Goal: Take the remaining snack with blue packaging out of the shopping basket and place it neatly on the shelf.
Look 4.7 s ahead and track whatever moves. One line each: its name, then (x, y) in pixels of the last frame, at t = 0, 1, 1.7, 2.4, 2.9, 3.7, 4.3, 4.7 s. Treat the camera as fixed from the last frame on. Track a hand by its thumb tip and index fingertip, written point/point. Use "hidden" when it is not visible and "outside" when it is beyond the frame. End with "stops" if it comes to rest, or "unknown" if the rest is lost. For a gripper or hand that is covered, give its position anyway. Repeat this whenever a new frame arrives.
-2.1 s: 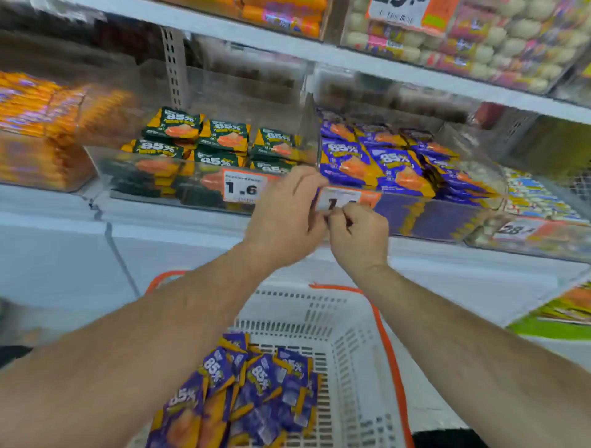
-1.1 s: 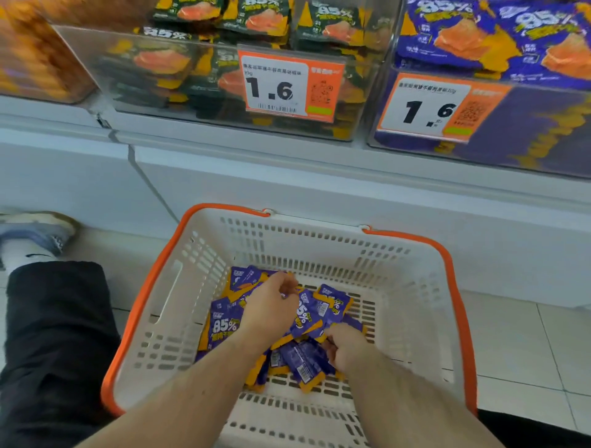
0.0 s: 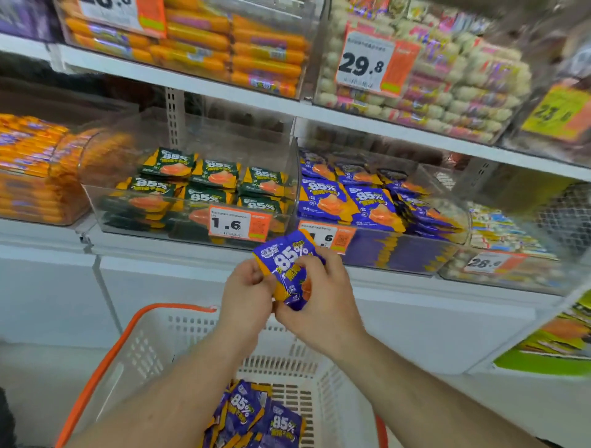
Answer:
blue and yellow snack packet: (288, 266) (389, 172) (389, 172) (407, 183) stops
blue and yellow snack packet: (284, 428) (284, 428) (284, 428) (284, 428) (286, 411) (289, 392) (234, 342) (262, 298)
left hand: (276, 281)/(285, 261) (327, 177)/(310, 162) (326, 178)/(310, 162) (255, 312)/(261, 295) (233, 374)/(236, 365) (241, 389)/(244, 383) (238, 348)/(249, 346) (252, 287)/(264, 285)
right hand: (275, 304)/(292, 264) (374, 161)/(401, 174) (379, 167)/(396, 177) (275, 288)/(289, 300) unknown

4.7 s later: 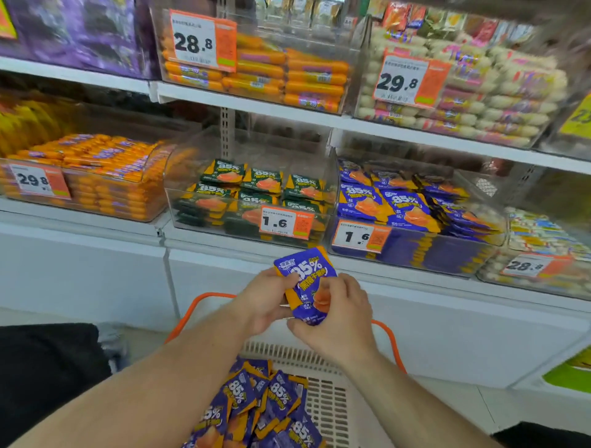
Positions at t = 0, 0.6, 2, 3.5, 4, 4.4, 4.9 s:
blue and yellow snack packet: (307, 283) (370, 182) (362, 198) stops
blue and yellow snack packet: hidden hidden hidden (331, 291) (397, 204) (398, 200) (403, 205)
left hand: (297, 276)/(307, 276) (347, 211)/(342, 181) (287, 321)/(296, 314) (325, 290)/(335, 277) (335, 240)/(342, 205) (332, 236)/(338, 193) (324, 240)/(336, 206)
right hand: (291, 322)/(317, 284) (357, 187)/(378, 181) (301, 333)/(296, 341) (320, 288)/(343, 266) (375, 224)/(404, 197) (390, 199)/(408, 191) (407, 203)/(410, 195)

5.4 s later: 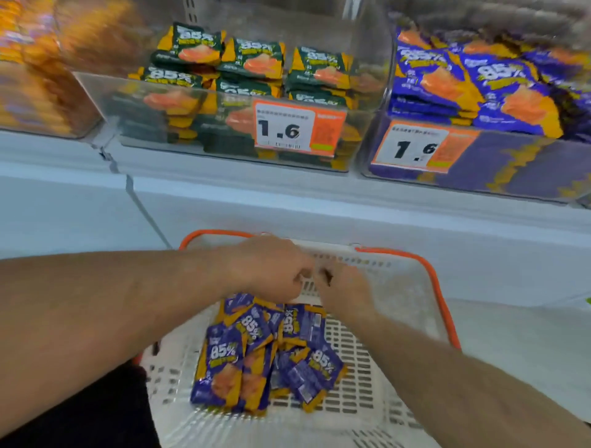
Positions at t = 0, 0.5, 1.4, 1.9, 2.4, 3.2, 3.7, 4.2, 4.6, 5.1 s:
blue and yellow snack packet: (253, 328) (249, 325) (387, 223) outside outside outside stops
blue and yellow snack packet: hidden hidden hidden hidden hidden hidden hidden (256, 370) (316, 299) (359, 216)
left hand: (295, 275)/(297, 287) (266, 265)/(275, 270) (351, 230)/(368, 224) (528, 69)/(498, 61) (449, 110)/(393, 25) (377, 221)/(385, 183) (272, 274)/(275, 263) (265, 289)/(261, 285) (297, 256)/(298, 233) (337, 168)/(337, 162)
right hand: (320, 269)/(325, 286) (261, 333)/(263, 331) (406, 194)/(422, 169) (497, 128)/(545, 74) (570, 89)/(589, 94) (439, 159)/(438, 171) (280, 341)/(285, 342) (281, 354)/(274, 358) (335, 279)/(335, 283) (391, 191)/(402, 189)

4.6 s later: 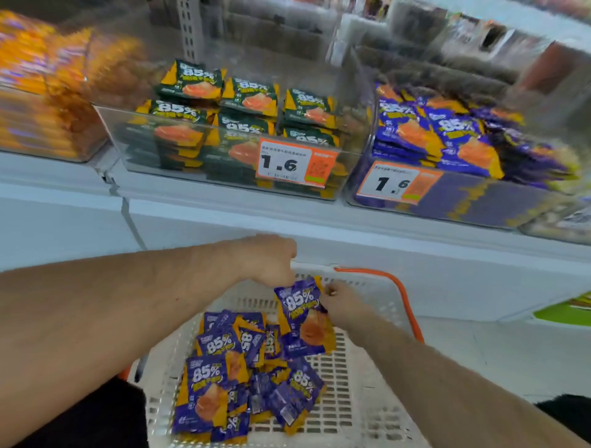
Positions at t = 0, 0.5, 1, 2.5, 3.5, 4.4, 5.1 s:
blue and yellow snack packet: (306, 317) (350, 240) (445, 130) (383, 79) stops
blue and yellow snack packet: hidden hidden hidden (238, 342) (222, 345) (315, 257) (373, 218)
left hand: (290, 276)/(290, 255) (331, 200)/(331, 194) (370, 113)/(376, 102) (329, 216)/(334, 216) (246, 298)/(253, 298) (303, 234)/(305, 232) (350, 174)/(346, 190)
right hand: (322, 298)/(323, 302) (375, 220)/(385, 218) (417, 164)/(447, 135) (362, 145)/(356, 169) (228, 355)/(237, 360) (316, 265)/(336, 234) (337, 247)/(366, 217)

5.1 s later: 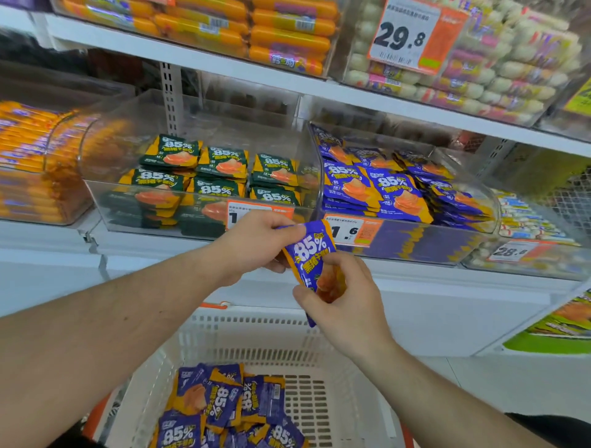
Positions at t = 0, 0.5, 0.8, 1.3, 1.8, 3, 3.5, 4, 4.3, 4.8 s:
blue and yellow snack packet: (316, 263) (402, 161) (370, 140) (364, 150) hidden (376, 158) stops
left hand: (302, 226)/(301, 239) (345, 181)/(329, 147) (348, 183)/(329, 147) (347, 185)/(329, 150) (345, 186)/(332, 151) (345, 184)/(328, 149) (345, 184)/(328, 149) (340, 203)/(344, 175) (255, 321)/(261, 309) (213, 353)/(216, 351)
right hand: (294, 290)/(317, 261) (389, 172)/(403, 172) (362, 145)/(381, 165) (355, 149)/(368, 156) (322, 154)/(321, 156) (384, 179)/(380, 177) (387, 183)/(378, 170) (380, 167)/(367, 174) (283, 308)/(279, 321) (207, 411)/(225, 370)

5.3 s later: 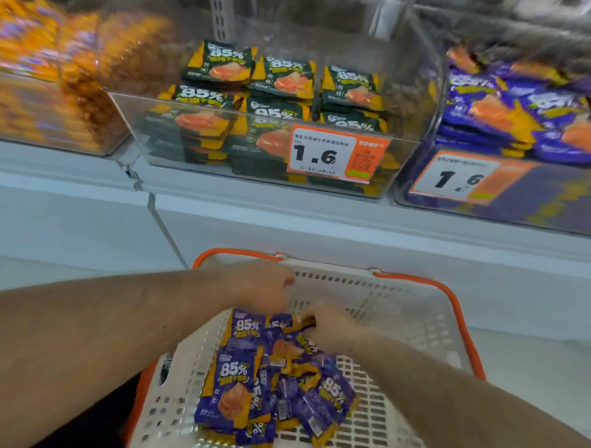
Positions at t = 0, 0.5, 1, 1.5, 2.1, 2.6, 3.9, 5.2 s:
blue and yellow snack packet: (295, 345) (447, 263) outside outside (587, 54) outside stops
blue and yellow snack packet: (334, 393) (334, 393) hidden hidden hidden hidden (348, 364) (503, 58)
left hand: (291, 297)/(297, 283) (387, 243)/(408, 247) outside (526, 90)/(485, 63) (541, 92)/(490, 67) (452, 200)/(451, 189) (334, 329)/(324, 331) (404, 151)/(420, 112)
right hand: (310, 330)/(307, 334) (438, 236)/(476, 206) outside (578, 71)/outside (578, 60)/(576, 81) (497, 131)/(495, 156) (351, 363)/(359, 365) (483, 64)/(512, 40)

